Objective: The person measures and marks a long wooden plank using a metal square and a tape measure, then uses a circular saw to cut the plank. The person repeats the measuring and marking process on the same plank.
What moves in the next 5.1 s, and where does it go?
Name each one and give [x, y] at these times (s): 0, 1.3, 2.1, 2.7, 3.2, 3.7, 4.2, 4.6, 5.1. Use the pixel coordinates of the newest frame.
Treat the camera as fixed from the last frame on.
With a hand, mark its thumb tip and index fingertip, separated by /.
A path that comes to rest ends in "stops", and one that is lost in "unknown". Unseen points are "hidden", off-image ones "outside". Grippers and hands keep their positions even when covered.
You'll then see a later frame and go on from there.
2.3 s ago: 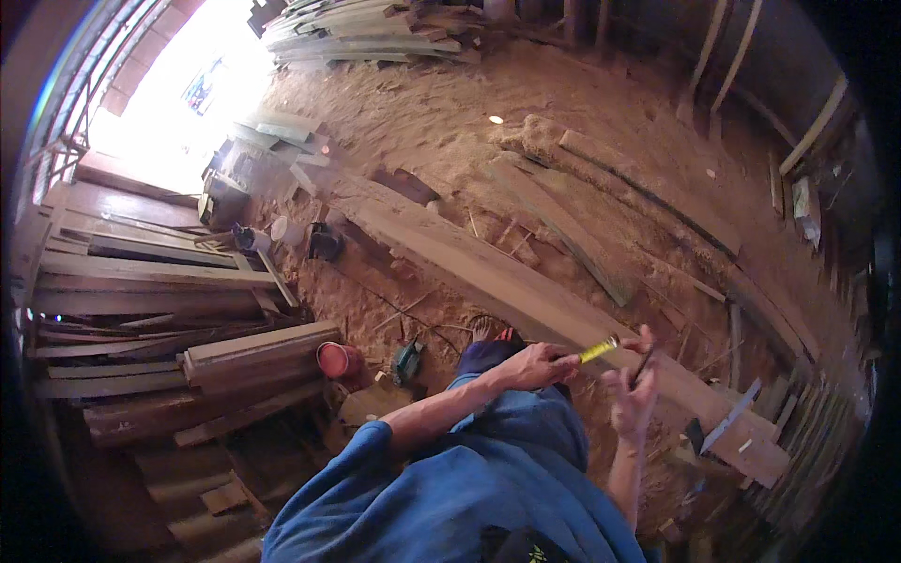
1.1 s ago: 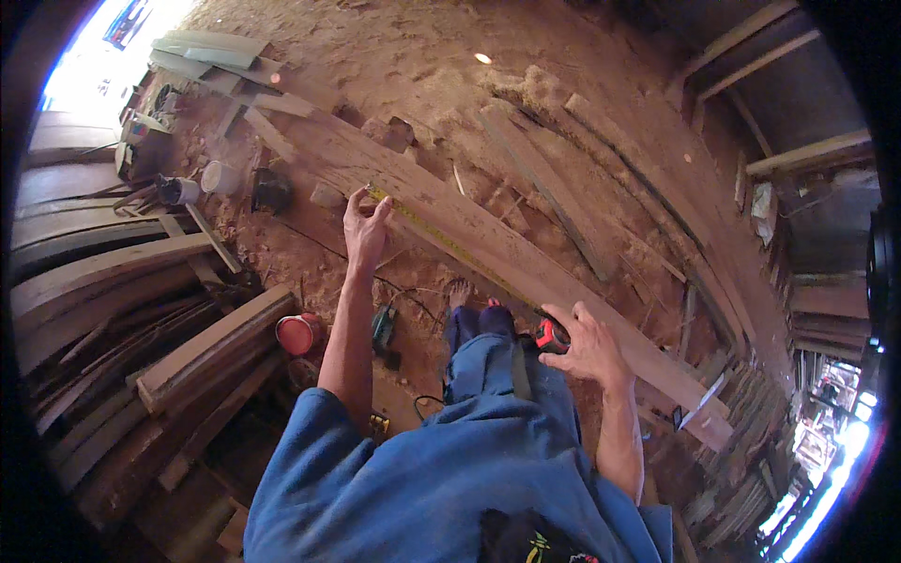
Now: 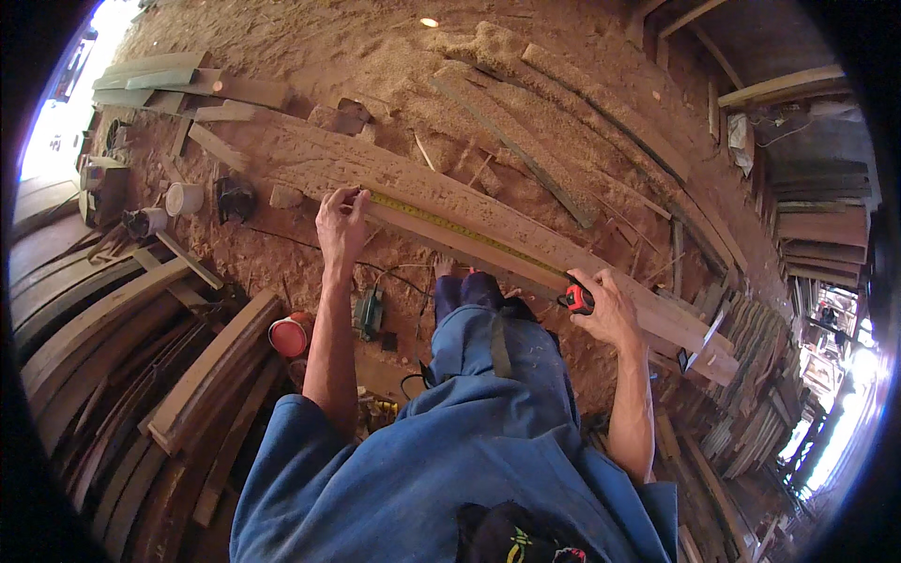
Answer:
left hand: [365, 192]/[355, 192] [366, 195]/[360, 195] [349, 246]/[348, 247] [420, 276]/[413, 265] [399, 257]/[397, 251] [395, 245]/[402, 239] [388, 255]/[393, 251] stops

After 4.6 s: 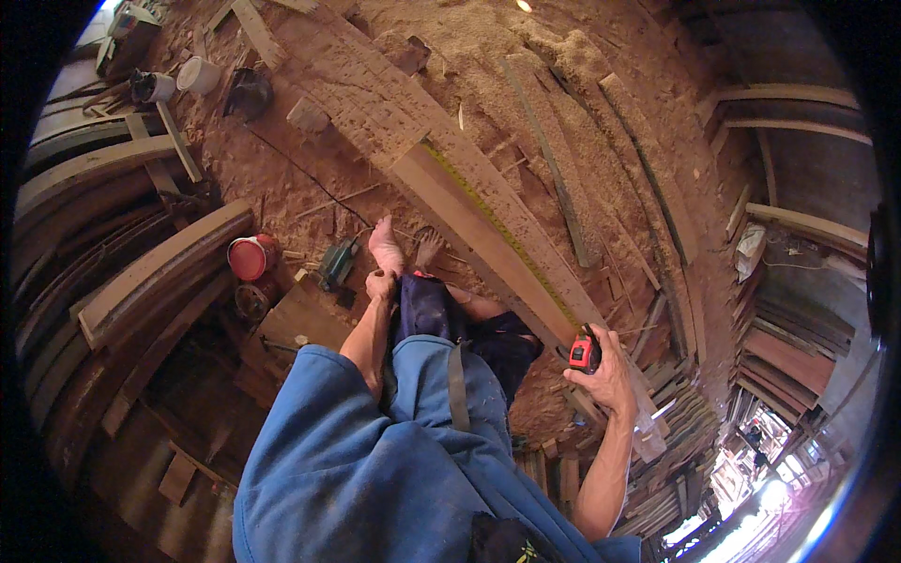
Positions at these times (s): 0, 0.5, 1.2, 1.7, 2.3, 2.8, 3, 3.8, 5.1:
red and black tape measure: [584, 352] [582, 356] [585, 354] [584, 354] [580, 356] [579, 356] [580, 354] [574, 356] [634, 430]
left hand: [387, 222]/[392, 219] [385, 222]/[390, 219] [381, 225]/[387, 222] [381, 228]/[383, 223] [383, 225]/[385, 224] [386, 232]/[387, 222] [384, 232]/[384, 221] [389, 263]/[378, 264] [442, 278]/[435, 268]
right hand: [568, 376]/[590, 327] [565, 379]/[586, 329] [574, 376]/[589, 329] [571, 374]/[588, 328] [569, 373]/[587, 329] [564, 371]/[587, 329] [566, 370]/[588, 328] [561, 370]/[583, 330] [623, 430]/[645, 424]

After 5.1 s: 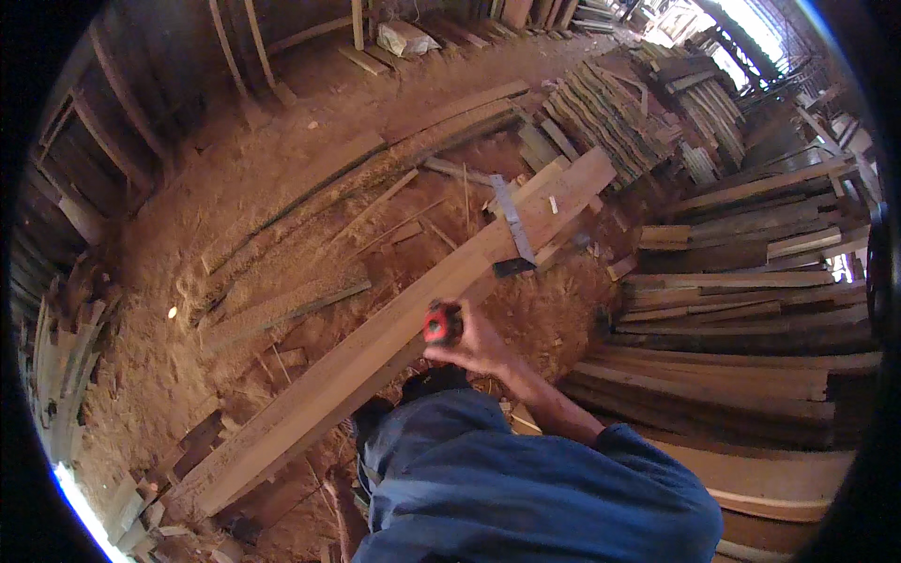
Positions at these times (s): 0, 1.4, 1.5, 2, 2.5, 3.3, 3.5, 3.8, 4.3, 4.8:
red and black tape measure: [442, 325] hidden hidden hidden hidden hidden hidden hidden [558, 237] [558, 237]
green electric planer with cord: [369, 497] [369, 497] [369, 497] [369, 497] [371, 490] [388, 504] [407, 493] [499, 319] [554, 220] [521, 242]
black marking pen: hidden [372, 496] hidden hidden hidden hidden hidden hidden [463, 389] [475, 266]
left hand: [334, 458]/[333, 456] [365, 499]/[358, 483] [373, 525]/[368, 517] [436, 490]/[445, 493] [439, 500]/[444, 507] [446, 477]/[444, 488] [453, 473]/[455, 481] [474, 450]/[475, 455] [461, 375]/[455, 382] [490, 271]/[466, 255]
right hand: [429, 353]/[443, 301] [385, 479]/[373, 473] [382, 477]/[368, 470] [392, 462]/[382, 452] [368, 479]/[366, 481] [401, 488]/[394, 480] [450, 469]/[427, 459] [531, 300]/[512, 283] [575, 183]/[564, 197] [526, 207]/[515, 219]

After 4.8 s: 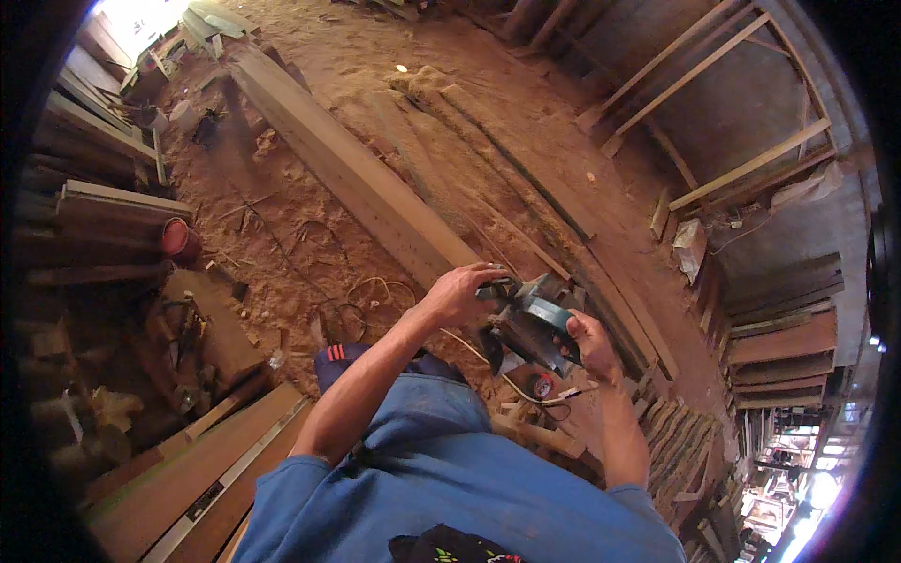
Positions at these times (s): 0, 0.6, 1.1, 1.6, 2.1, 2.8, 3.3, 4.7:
green electric planer with cord: [532, 321] [530, 316] [521, 310] [520, 309] [500, 291] [532, 330] [512, 310] [552, 326]
black marking pen: [496, 283] [498, 287] [415, 287] [326, 356] [316, 412] [316, 420] [310, 398] [315, 403]
left hand: [492, 301]/[505, 270] [501, 299]/[509, 274] [444, 277]/[424, 261] [341, 350]/[331, 354] [328, 408]/[325, 417] [327, 414]/[324, 424] [321, 393]/[316, 403] [327, 393]/[324, 404]
right hand: [572, 318]/[553, 324] [568, 314]/[548, 321] [569, 312]/[547, 317] [568, 310]/[547, 317] [542, 280]/[525, 294] [585, 334]/[563, 344] [562, 320]/[541, 328] [612, 321]/[582, 341]

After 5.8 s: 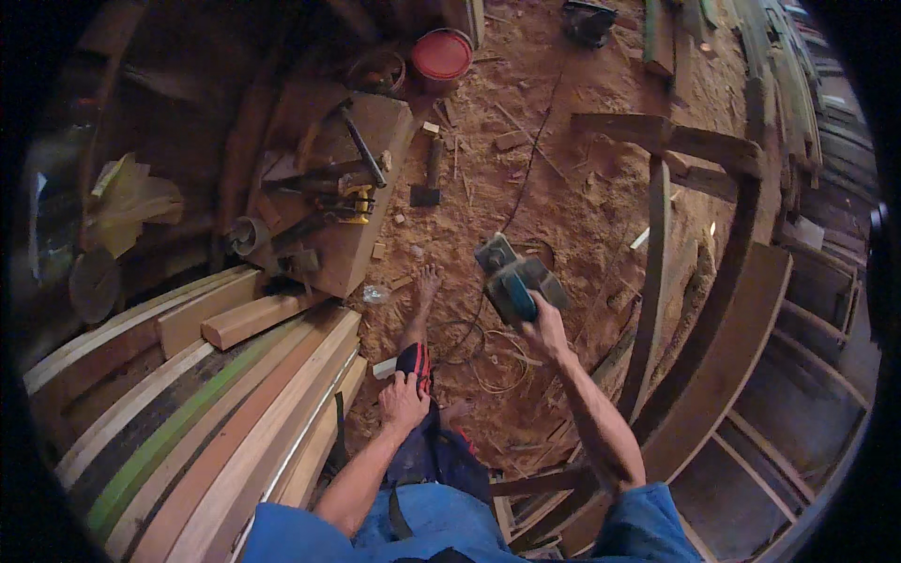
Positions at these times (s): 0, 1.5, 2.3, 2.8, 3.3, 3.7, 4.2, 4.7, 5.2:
green electric planer with cord: [517, 283] [469, 178] [476, 171] stops
black marking pen: hidden hidden hidden hidden [596, 482] outside [506, 543] stops
left hand: [421, 392]/[411, 380] [417, 355]/[399, 345] [430, 360]/[412, 347] [514, 401]/[514, 394] [602, 480]/[597, 469] [583, 520]/[586, 508] [584, 531]/[589, 521] [582, 533]/[585, 524] [579, 529]/[581, 519]
right hand: [517, 316]/[522, 292] [487, 184]/[481, 177] [474, 269]/[481, 255] [501, 417]/[501, 403] [586, 498]/[600, 481] [537, 559]/[533, 558] [505, 536]/[499, 542] [508, 536]/[500, 546] [516, 543]/[493, 547]

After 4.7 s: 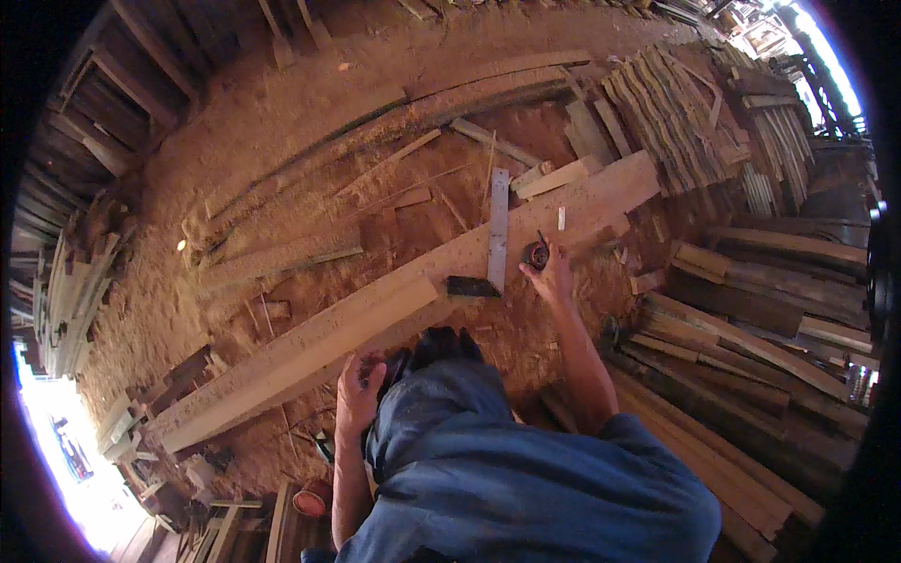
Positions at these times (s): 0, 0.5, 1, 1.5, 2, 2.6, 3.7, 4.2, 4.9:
metal try square with black handle: [497, 242] [497, 242] [497, 241] [457, 259] [377, 338] [367, 343] [368, 338] [367, 337] [362, 345]
black marking pen: [542, 241] [547, 247] [519, 276] [495, 302] [499, 285] [466, 295] [465, 293] [466, 290] [416, 274]
left hand: [381, 367]/[376, 351] [379, 378]/[376, 364] [383, 377]/[375, 363] [450, 357]/[459, 314] [337, 391]/[335, 387] [322, 375]/[298, 373] [337, 365]/[298, 371] stops
right hand: [521, 264]/[551, 240] [521, 255]/[557, 247] [497, 277]/[507, 275] [464, 323]/[464, 308] [477, 285]/[478, 279] [443, 301]/[446, 292] [443, 301]/[448, 289] [447, 296]/[451, 290] [387, 285]/[403, 287]

